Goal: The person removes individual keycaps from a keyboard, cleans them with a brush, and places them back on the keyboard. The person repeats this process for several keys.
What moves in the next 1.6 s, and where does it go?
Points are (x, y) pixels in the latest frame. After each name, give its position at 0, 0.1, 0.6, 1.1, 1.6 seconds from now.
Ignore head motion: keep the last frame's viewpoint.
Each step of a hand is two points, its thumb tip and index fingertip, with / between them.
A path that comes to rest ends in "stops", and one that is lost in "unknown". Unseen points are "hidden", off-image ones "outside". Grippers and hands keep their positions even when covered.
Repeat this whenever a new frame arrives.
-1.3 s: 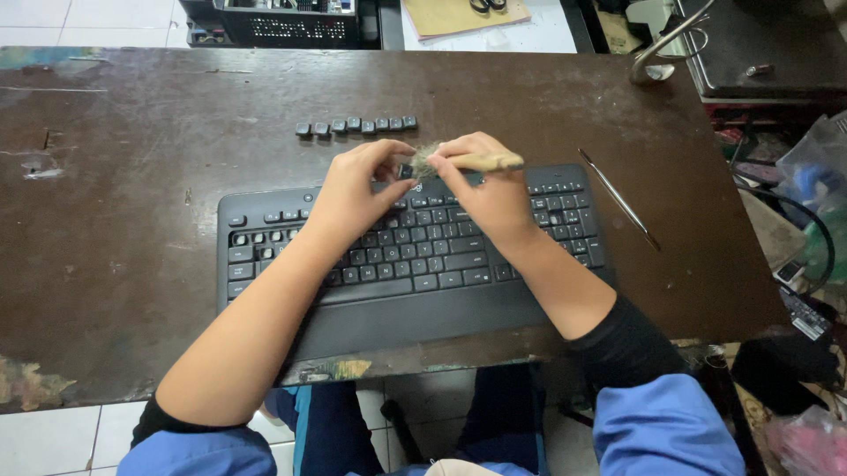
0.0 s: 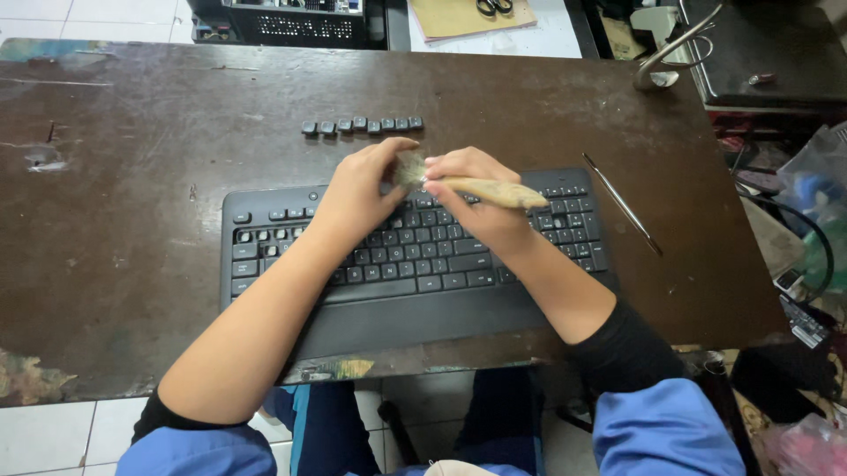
wooden-handled brush: (472, 185) (478, 175) (479, 167) (479, 165) (484, 186)
right hand: (425, 181)/(427, 176) (429, 174)/(431, 174) (437, 166)/(440, 166) (437, 163)/(439, 164) (433, 182)/(433, 178)

